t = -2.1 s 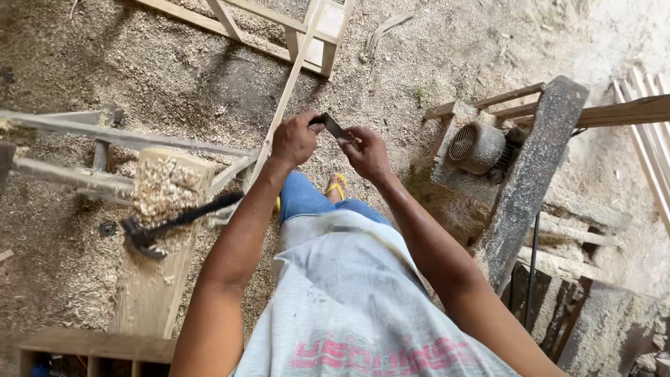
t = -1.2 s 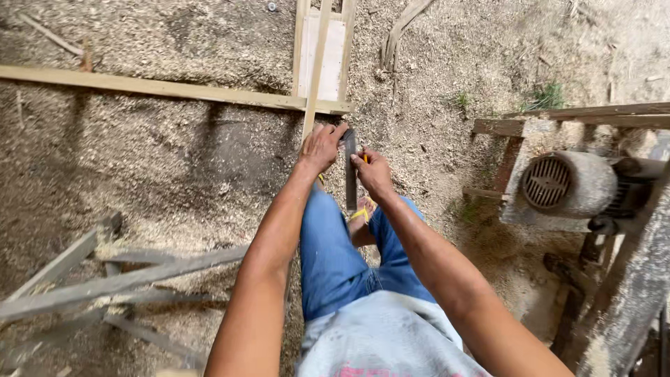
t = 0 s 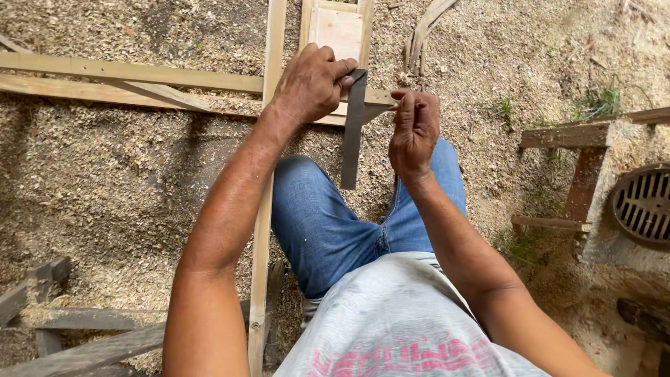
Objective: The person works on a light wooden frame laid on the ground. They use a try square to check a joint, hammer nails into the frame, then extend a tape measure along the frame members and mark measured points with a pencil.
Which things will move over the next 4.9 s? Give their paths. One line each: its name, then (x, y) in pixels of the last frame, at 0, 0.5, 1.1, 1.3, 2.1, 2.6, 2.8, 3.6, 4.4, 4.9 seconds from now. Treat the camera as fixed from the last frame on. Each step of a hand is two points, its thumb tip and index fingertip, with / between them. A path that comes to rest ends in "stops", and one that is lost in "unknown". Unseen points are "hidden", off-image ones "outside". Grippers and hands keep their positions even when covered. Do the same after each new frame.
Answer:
dark metal try square: (354, 120) (359, 126) (363, 129) (360, 130) (348, 130) (361, 70) (361, 71) outside outside outside
yellow pencil: (396, 104) (377, 107) (373, 111) (372, 109) (383, 113) (399, 74) (389, 67) outside hidden hidden
left hand: (355, 81)/(356, 64) (363, 95)/(359, 67) (368, 94)/(361, 68) (364, 96)/(359, 70) (352, 96)/(344, 74) (360, 32)/(343, 12) (353, 34)/(342, 14) outside outside outside
right hand: (406, 98)/(393, 96) (384, 111)/(382, 105) (378, 114)/(378, 108) (373, 111)/(373, 100) (382, 113)/(383, 104) (384, 67)/(381, 52) (377, 64)/(374, 51) outside unknown

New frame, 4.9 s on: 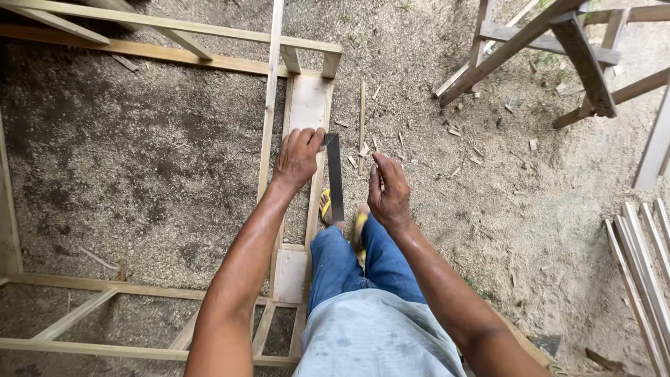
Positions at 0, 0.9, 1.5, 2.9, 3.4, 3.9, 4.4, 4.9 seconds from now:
dark metal try square: (335, 171) (326, 70) (328, 70) (297, 61) (278, 59) (278, 56) (280, 61) (281, 64)
long thin wooden strip: (268, 131) (268, 131) (268, 131) (257, 85) (235, 6) stops
left hand: (320, 142)/(324, 125) (314, 57)/(322, 47) (329, 61)/(329, 43) (290, 42)/(298, 32) (281, 43)/(278, 31) (282, 43)/(276, 28) (283, 48)/(278, 33) (283, 51)/(278, 36)
right hand: (373, 169)/(374, 153) (333, 83)/(337, 64) (330, 70)/(332, 49) (326, 70)/(325, 55) (290, 60)/(290, 39) (287, 63)/(284, 42) stops

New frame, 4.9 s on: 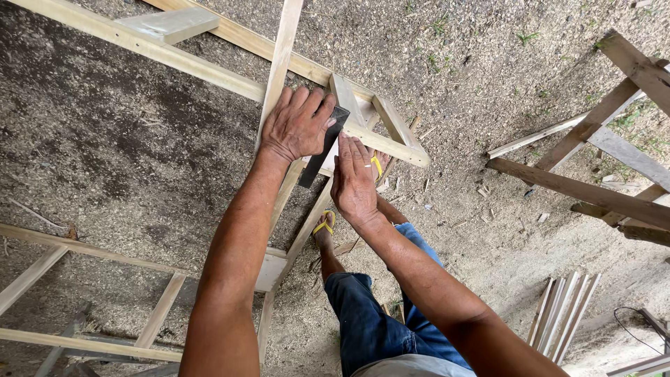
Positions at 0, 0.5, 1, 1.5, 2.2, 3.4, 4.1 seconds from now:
dark metal try square: (326, 142) (326, 144) (327, 146) (330, 144) (326, 141) (251, 332) outside
left hand: (334, 118)/(334, 90) (335, 120)/(335, 92) (333, 121)/(337, 94) (339, 119)/(337, 95) (335, 113)/(336, 90) (238, 348)/(241, 347) outside
right hand: (335, 157)/(341, 126) (335, 158)/(344, 129) (339, 158)/(346, 130) (342, 165)/(347, 140) (343, 163)/(347, 135) (229, 369)/(212, 362) outside

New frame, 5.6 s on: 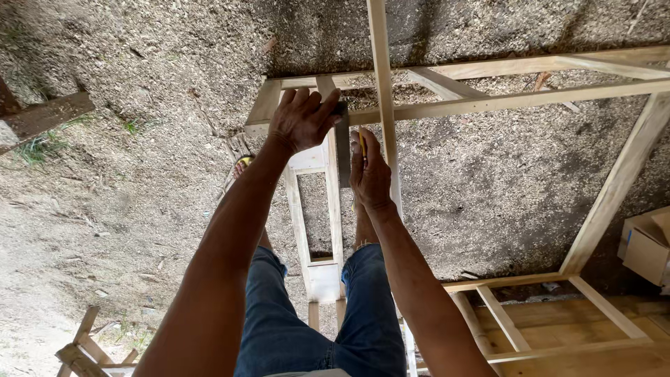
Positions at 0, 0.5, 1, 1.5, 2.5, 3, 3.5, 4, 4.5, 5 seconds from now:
dark metal try square: (342, 141) (341, 138) (342, 139) (341, 139) (313, 158) (182, 187) outside hidden hidden hidden
yellow pencil: (362, 145) (356, 139) (354, 143) (355, 144) hidden hidden outside hidden hidden hidden
left hand: (346, 113)/(341, 87) (341, 116)/(335, 91) (341, 117)/(337, 90) (344, 117)/(338, 89) (309, 117)/(292, 120) (142, 180)/(138, 173) outside unknown
right hand: (355, 143)/(363, 122) (349, 141)/(353, 122) (348, 143)/(350, 120) (349, 144)/(350, 120) (351, 155)/(356, 148) (207, 220)/(229, 201) outside unknown

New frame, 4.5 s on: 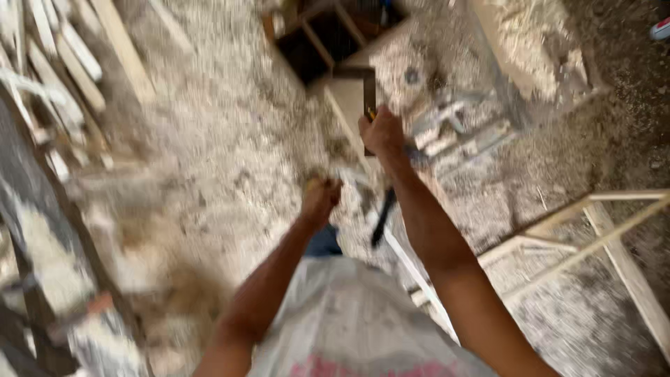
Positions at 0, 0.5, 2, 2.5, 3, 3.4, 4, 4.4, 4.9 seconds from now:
dark metal try square: (370, 92) (383, 46) hidden hidden hidden hidden hidden hidden hidden
black claw hammer: (387, 207) (387, 207) (465, 300) outside (419, 376) (400, 368) outside outside outside
long thin wooden strip: (417, 274) (417, 274) (417, 274) (417, 274) (454, 342) (448, 350) outside (490, 354) (490, 354)
left hand: (340, 180)/(341, 185) (321, 91)/(322, 102) (450, 280)/(442, 283) (442, 308)/(438, 310) (408, 296)/(425, 279) (407, 287)/(410, 286) (431, 340)/(435, 333) outside outside
right hand: (360, 121)/(378, 118) (370, 59)/(392, 59) (441, 289)/(455, 283) outside (427, 366)/(420, 364) (408, 359)/(401, 357) outside outside outside

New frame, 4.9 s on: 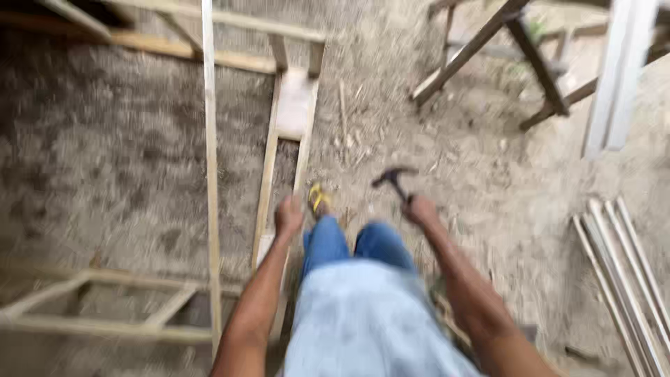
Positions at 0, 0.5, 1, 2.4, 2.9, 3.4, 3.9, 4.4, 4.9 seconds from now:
black claw hammer: (406, 197) (360, 25) outside outside outside outside outside outside outside
small metal nail: hidden (324, 41) (311, 1) (315, 12) (315, 14) (315, 20) (315, 17) stops
left hand: (305, 173)/(306, 167) (322, 24)/(318, 25) outside (325, 3)/(324, 6) (326, 6)/(323, 10) (323, 13)/(322, 17) (324, 9)/(322, 12) (325, 8)/(324, 11) (326, 3)/(322, 6)
right hand: (393, 197)/(401, 194) (353, 21)/(356, 19) outside outside outside outside outside outside outside

